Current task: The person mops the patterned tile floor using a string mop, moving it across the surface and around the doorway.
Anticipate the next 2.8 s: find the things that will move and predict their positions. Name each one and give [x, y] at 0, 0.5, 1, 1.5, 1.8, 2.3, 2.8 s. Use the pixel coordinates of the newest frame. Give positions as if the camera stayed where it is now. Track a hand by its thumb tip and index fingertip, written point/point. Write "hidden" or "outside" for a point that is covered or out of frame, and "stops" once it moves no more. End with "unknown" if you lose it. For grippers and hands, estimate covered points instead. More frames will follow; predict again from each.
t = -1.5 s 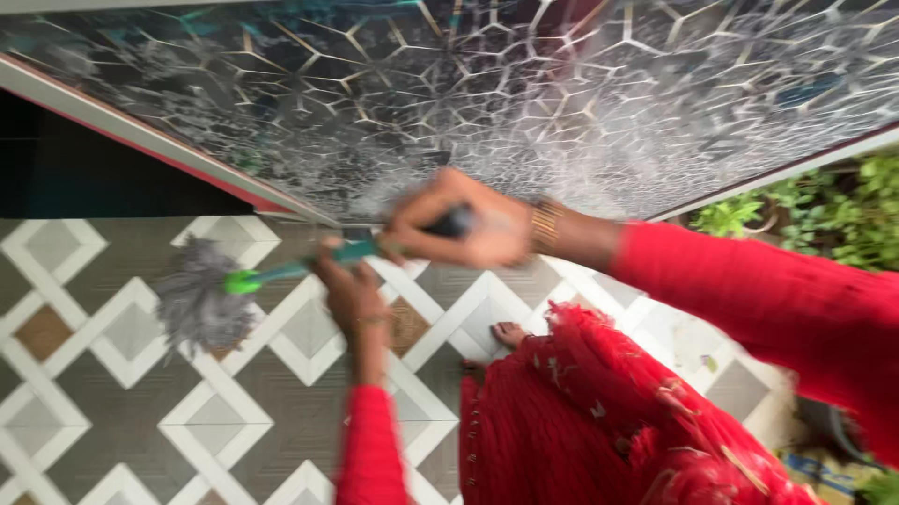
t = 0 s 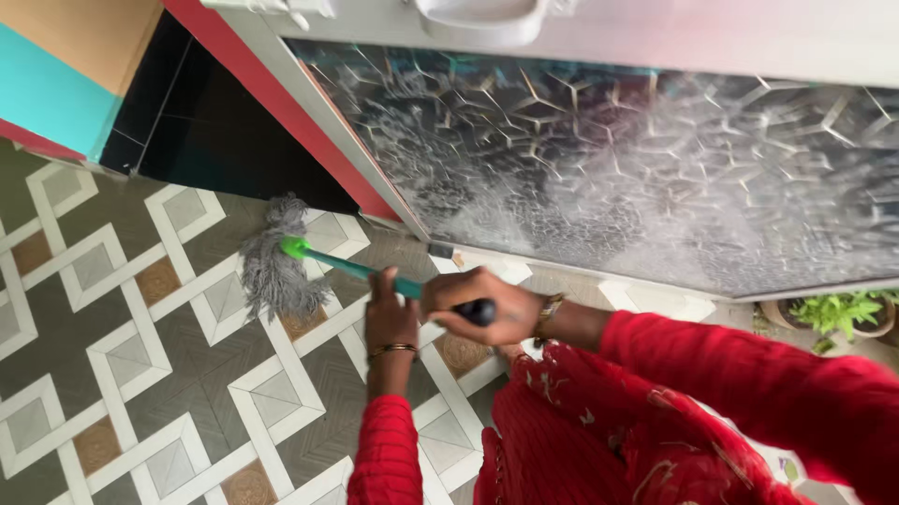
string mop with teal handle: [344, 265] [263, 253] [317, 242] [176, 202] [244, 230] [274, 237] [187, 232]
left hand: [405, 289]/[389, 262] [342, 281]/[330, 262] [418, 255]/[404, 236] [262, 231]/[245, 207] [346, 255]/[325, 231] [354, 251]/[349, 230] [248, 241]/[234, 232]
right hand: [434, 313]/[440, 316] [326, 305]/[337, 306] [454, 228]/[461, 257] [205, 203]/[220, 218] [350, 256]/[360, 267] [405, 231]/[396, 236] [215, 248]/[222, 249]

